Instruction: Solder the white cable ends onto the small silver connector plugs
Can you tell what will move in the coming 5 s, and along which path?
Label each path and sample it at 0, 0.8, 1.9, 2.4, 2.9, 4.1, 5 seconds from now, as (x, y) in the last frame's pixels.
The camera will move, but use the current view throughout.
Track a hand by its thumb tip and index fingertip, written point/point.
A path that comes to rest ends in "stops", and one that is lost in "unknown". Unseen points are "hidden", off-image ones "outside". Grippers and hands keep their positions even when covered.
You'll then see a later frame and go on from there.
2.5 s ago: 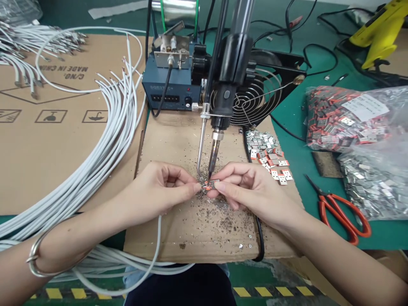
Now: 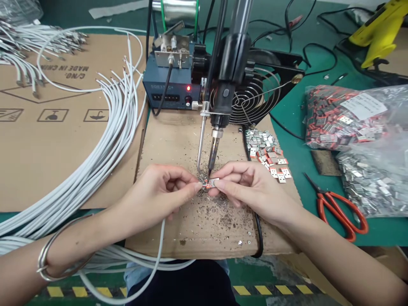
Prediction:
small silver and orange connector plug: (212, 183) (213, 185) (212, 184) (212, 185) (211, 184) (234, 254) hidden
right hand: (211, 183)/(211, 185) (211, 186)/(211, 187) (210, 186)/(212, 186) (212, 187)/(213, 187) (210, 187)/(211, 187) (238, 261)/(233, 260) unknown

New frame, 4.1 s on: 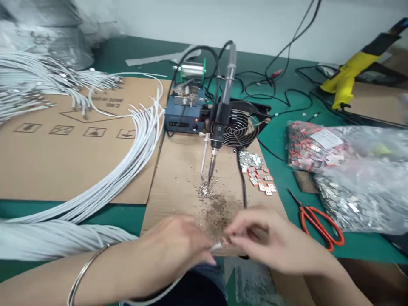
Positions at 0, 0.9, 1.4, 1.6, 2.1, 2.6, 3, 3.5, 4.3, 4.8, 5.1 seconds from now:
white cable: hidden outside outside outside outside outside outside outside outside (206, 256) outside

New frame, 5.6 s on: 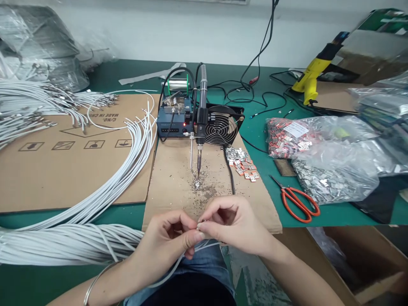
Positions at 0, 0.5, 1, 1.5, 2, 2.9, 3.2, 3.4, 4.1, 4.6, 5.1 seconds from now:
white cable: (175, 268) (180, 266) (176, 263) (172, 245) (156, 224) (166, 211) (168, 210) (167, 211) (168, 207) stops
left hand: (209, 237)/(195, 242) (211, 232)/(196, 236) (209, 231)/(196, 235) (190, 212)/(184, 217) (184, 189)/(180, 191) (194, 183)/(197, 184) stops
right hand: (196, 236)/(201, 228) (205, 216)/(211, 207) (199, 227)/(208, 232) (230, 179)/(226, 181) (235, 166)/(234, 167) (199, 180)/(200, 180) (199, 181)/(201, 179) (199, 181)/(201, 179) (199, 179)/(201, 178) stops

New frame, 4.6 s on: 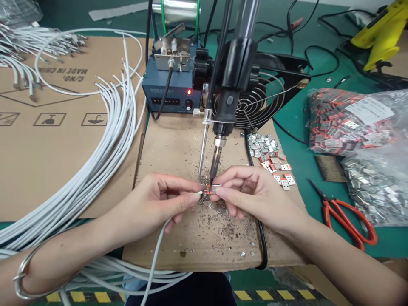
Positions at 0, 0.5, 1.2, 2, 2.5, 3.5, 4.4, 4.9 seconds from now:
white cable: (157, 248) (157, 248) (154, 250) (154, 253) (154, 253) (155, 254) stops
left hand: (204, 201)/(207, 203) (203, 201)/(205, 202) (203, 200)/(205, 202) (204, 198)/(204, 207) (204, 198)/(200, 209) stops

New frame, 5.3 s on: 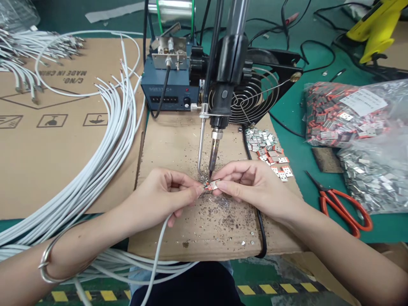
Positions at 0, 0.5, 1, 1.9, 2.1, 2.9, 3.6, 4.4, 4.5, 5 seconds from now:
white cable: (159, 246) (158, 246) (158, 245) (155, 245) (156, 245) (156, 246) (156, 247) (157, 250) (157, 250) (163, 267)
small silver and orange connector plug: (213, 185) (213, 185) (213, 184) (213, 184) (214, 184) (213, 185) (212, 187) (213, 186) (212, 187) (222, 206)
left hand: (207, 192)/(202, 202) (205, 192)/(200, 202) (202, 192)/(195, 205) (203, 190)/(196, 204) (202, 189)/(196, 203) (203, 192)/(200, 203) (203, 194)/(197, 205) (203, 193)/(199, 203) (204, 194)/(200, 204) (214, 219)/(213, 222)
right hand: (211, 187)/(212, 184) (212, 189)/(212, 185) (211, 187)/(211, 183) (213, 186)/(212, 184) (212, 185)/(211, 182) (213, 187)/(211, 184) (210, 190)/(210, 187) (210, 193)/(211, 186) (209, 193)/(210, 187) (223, 213)/(225, 207)

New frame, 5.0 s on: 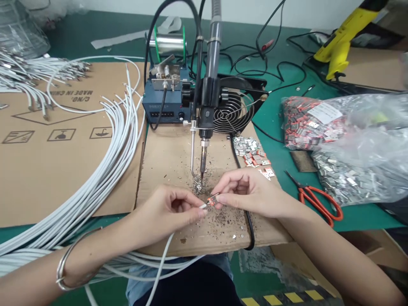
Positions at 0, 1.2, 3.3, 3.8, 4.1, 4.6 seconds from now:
white cable: (164, 254) outside hidden hidden hidden hidden
small silver and orange connector plug: (212, 201) (259, 278) hidden hidden hidden hidden
white cable: hidden hidden (208, 302) outside (220, 293) outside
left hand: (207, 213)/(206, 216) (237, 277)/(248, 285) outside outside outside/(222, 305) outside
right hand: (214, 206)/(215, 202) (261, 282)/(260, 270) (223, 302)/(203, 304) (225, 292)/(222, 284) (223, 297)/(228, 294) (219, 298)/(219, 291)

